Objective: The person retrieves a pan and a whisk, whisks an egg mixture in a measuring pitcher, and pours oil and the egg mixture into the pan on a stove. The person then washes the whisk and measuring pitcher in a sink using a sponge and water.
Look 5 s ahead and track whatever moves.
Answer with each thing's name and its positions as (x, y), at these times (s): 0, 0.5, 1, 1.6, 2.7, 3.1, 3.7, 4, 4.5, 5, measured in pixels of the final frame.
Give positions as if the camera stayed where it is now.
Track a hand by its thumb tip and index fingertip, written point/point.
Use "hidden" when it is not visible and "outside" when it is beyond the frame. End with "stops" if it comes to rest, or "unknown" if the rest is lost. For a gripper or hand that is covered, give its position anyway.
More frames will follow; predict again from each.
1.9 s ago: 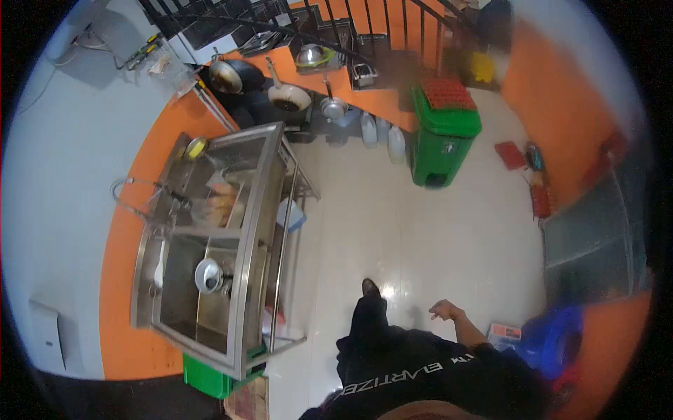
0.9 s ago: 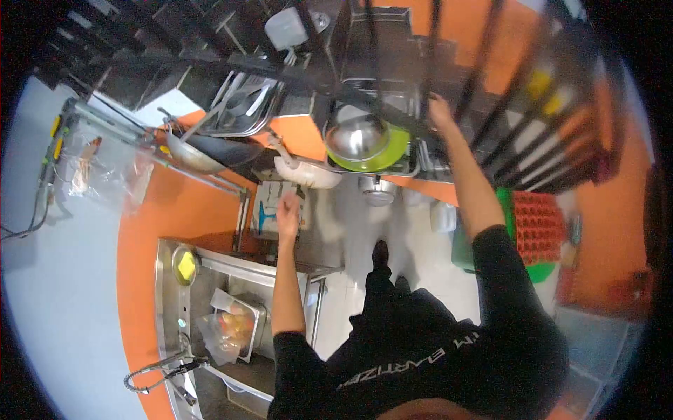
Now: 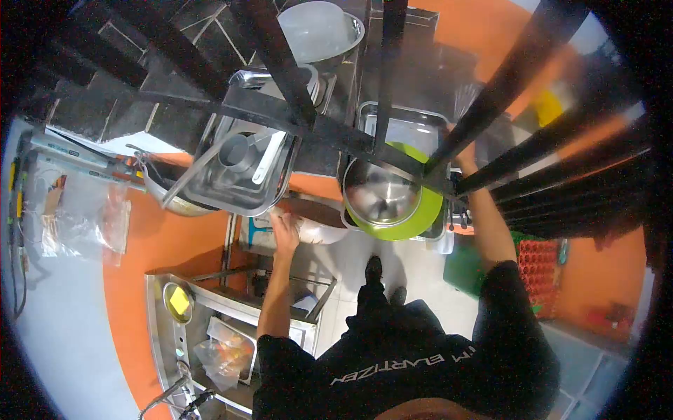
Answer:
pale pink frying pan: (313, 222) (316, 251) (352, 280) (441, 344) outside outside outside outside outside outside
metal balloon whisk: (465, 108) (485, 141) (467, 356) outside outside outside hidden hidden hidden hidden
left hand: (286, 214)/(283, 207) (312, 254)/(311, 248) (398, 324)/(393, 325) (454, 417)/(451, 415) outside outside outside outside outside outside
right hand: (450, 131)/(455, 125) (485, 173)/(488, 163) (448, 371)/(461, 358) outside outside outside outside unknown

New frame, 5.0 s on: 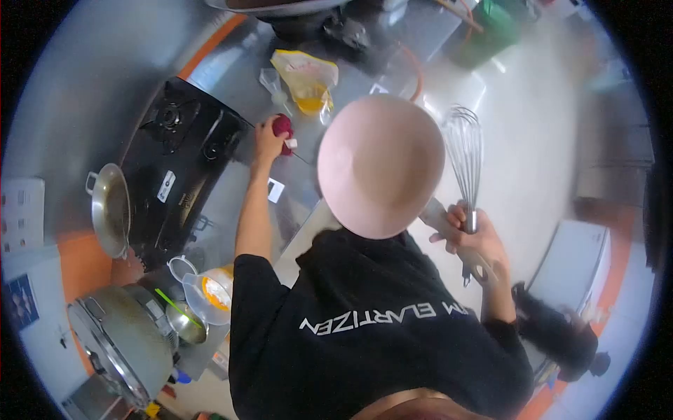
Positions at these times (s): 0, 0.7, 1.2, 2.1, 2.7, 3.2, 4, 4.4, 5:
pale pink frying pan: (381, 166) (379, 170) (373, 170) (377, 180) (174, 118) (165, 117) stops
metal balloon whisk: (467, 178) (464, 193) (444, 195) (438, 199) (194, 128) (178, 118) (307, 157) (310, 163) (311, 162)
dark red cloth: (283, 133) (334, 152) (338, 176) (252, 231) stops
left hand: (289, 136)/(279, 117) (337, 164)/(341, 157) (343, 180)/(352, 168) (259, 230)/(239, 220) (228, 223)/(249, 207) (215, 164)/(223, 162) (234, 158)/(235, 171) (226, 162)/(238, 162) (210, 179)/(242, 166)
right hand: (456, 238)/(455, 220) (445, 240)/(452, 229) (431, 246)/(436, 234) (434, 265)/(435, 250) (209, 190)/(209, 179) (190, 153)/(194, 144) (334, 165)/(330, 154) (338, 172)/(334, 160) (333, 165)/(329, 153)

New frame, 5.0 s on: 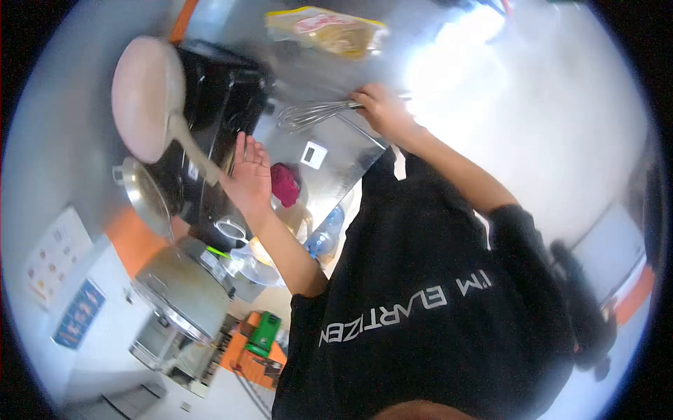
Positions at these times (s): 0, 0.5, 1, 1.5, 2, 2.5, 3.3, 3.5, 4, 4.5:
metal balloon whisk: (331, 110) (329, 127) (281, 271) (224, 331) (550, 357) (602, 305) (636, 235) (633, 238) (628, 257) hidden
clear plastic measuring pitcher: (267, 253) (267, 253) (261, 249) (351, 309) (535, 286) (618, 228) hidden hidden (642, 262) (640, 271)
left hand: (207, 162)/(242, 132) (299, 284)/(302, 279) (274, 275)/(284, 265) (378, 322)/(375, 309) (555, 280)/(552, 271) (630, 219)/(627, 217) unknown
right hand: (363, 111)/(355, 97) (386, 138)/(385, 123) (320, 301)/(291, 284) (205, 337)/(184, 328) (529, 398)/(533, 386) (593, 342)/(596, 334) (637, 236)/(633, 236) (634, 239)/(631, 238) (633, 252)/(630, 251) unknown

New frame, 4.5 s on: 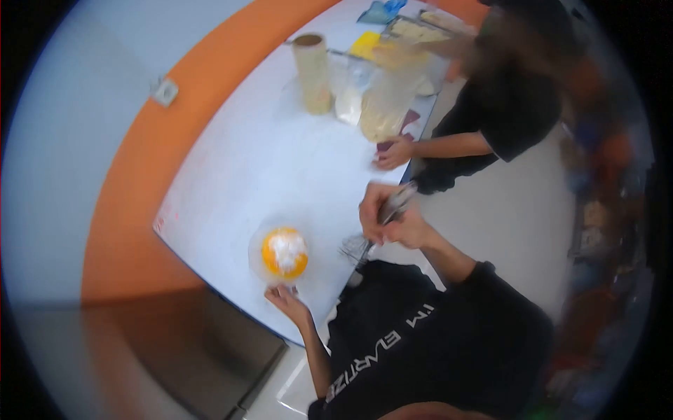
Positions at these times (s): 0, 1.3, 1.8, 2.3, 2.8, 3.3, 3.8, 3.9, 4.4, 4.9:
metal balloon whisk: (374, 229) (268, 259) (274, 250) (283, 250) (286, 236) (297, 245) (307, 237) (309, 245) (297, 241) (300, 248)
clear plastic measuring pitcher: (282, 252) (267, 263) (268, 264) (266, 259) (272, 255) (286, 253) (296, 253) (294, 251) (289, 251) (282, 258)
left hand: (285, 283)/(274, 282) (292, 274)/(250, 274) (294, 274)/(252, 276) (293, 272)/(251, 272) (296, 270)/(252, 269) (309, 272)/(259, 265) (315, 271)/(268, 261) (314, 271)/(270, 260) (313, 273)/(268, 263) (304, 278)/(258, 268)
right hand: (383, 232)/(376, 220) (264, 237)/(274, 242) (277, 233)/(281, 231) (296, 218)/(300, 223) (289, 215)/(298, 223) (291, 221)/(299, 227) (314, 223)/(321, 232) (312, 223)/(318, 230) (322, 208)/(326, 218) (301, 219)/(309, 226)

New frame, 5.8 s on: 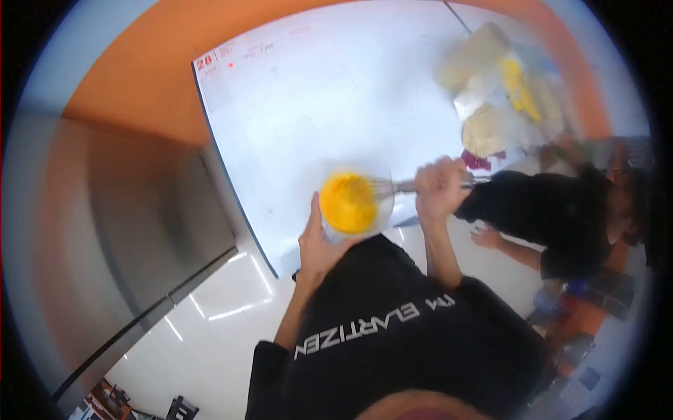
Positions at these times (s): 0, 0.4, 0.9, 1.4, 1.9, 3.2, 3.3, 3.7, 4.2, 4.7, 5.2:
metal balloon whisk: (395, 188) (391, 200) (401, 212) (392, 203) (389, 203) (386, 192) (397, 181) (409, 173) (392, 173) (401, 167) (403, 170)
clear plastic measuring pitcher: (353, 201) (356, 204) (365, 206) (363, 205) (355, 199) (362, 192) (362, 188) (365, 183) (359, 176) (357, 174) (364, 176)
left hand: (362, 232)/(317, 190) (365, 237)/(321, 192) (369, 243)/(326, 196) (365, 240)/(324, 196) (358, 236)/(319, 192) (365, 222)/(325, 182) (366, 221)/(326, 180) (371, 217)/(330, 174) (364, 212)/(323, 173) (360, 212)/(316, 173) (368, 212)/(323, 171)
right hand: (422, 163)/(423, 178) (409, 173)/(415, 195) (424, 173)/(424, 192) (416, 182)/(418, 198) (431, 172)/(427, 194) (431, 156)/(430, 175) (431, 158)/(434, 178) (430, 153)/(430, 167) (413, 141)/(415, 158) (417, 139)/(418, 156) (419, 145)/(418, 161)

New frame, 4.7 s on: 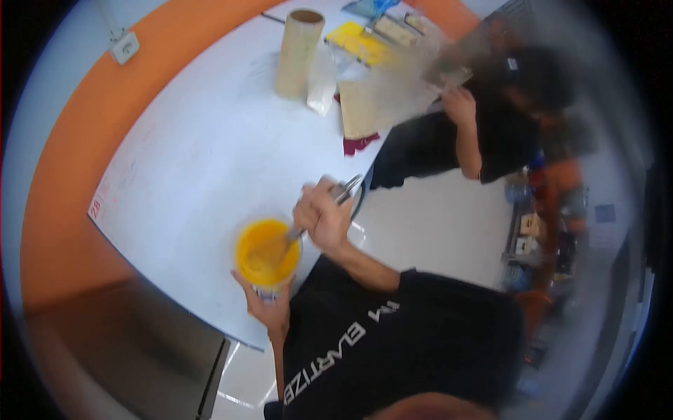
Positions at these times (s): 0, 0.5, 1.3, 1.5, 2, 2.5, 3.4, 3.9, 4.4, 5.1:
metal balloon whisk: (293, 234) (298, 233) (298, 251) (290, 258) (305, 228) (344, 164) (312, 238) (299, 225) (268, 270) (304, 231)
clear plastic measuring pitcher: (267, 252) (273, 252) (275, 263) (273, 261) (278, 258) (325, 187) (272, 255) (274, 255) (274, 245) (273, 256)
left hand: (292, 283)/(236, 274) (297, 280)/(237, 273) (302, 288)/(246, 279) (299, 288)/(245, 279) (300, 284)/(249, 273) (333, 221)/(288, 187) (293, 284)/(242, 272) (295, 284)/(242, 270) (294, 284)/(244, 269) (298, 281)/(240, 279)
right hand: (291, 198)/(301, 213) (297, 200)/(305, 216) (279, 245)/(287, 249) (274, 271)/(277, 267) (291, 209)/(316, 165) (354, 129)/(381, 126) (335, 211)/(330, 164) (314, 224)/(302, 185) (257, 289)/(266, 276) (282, 197)/(296, 222)

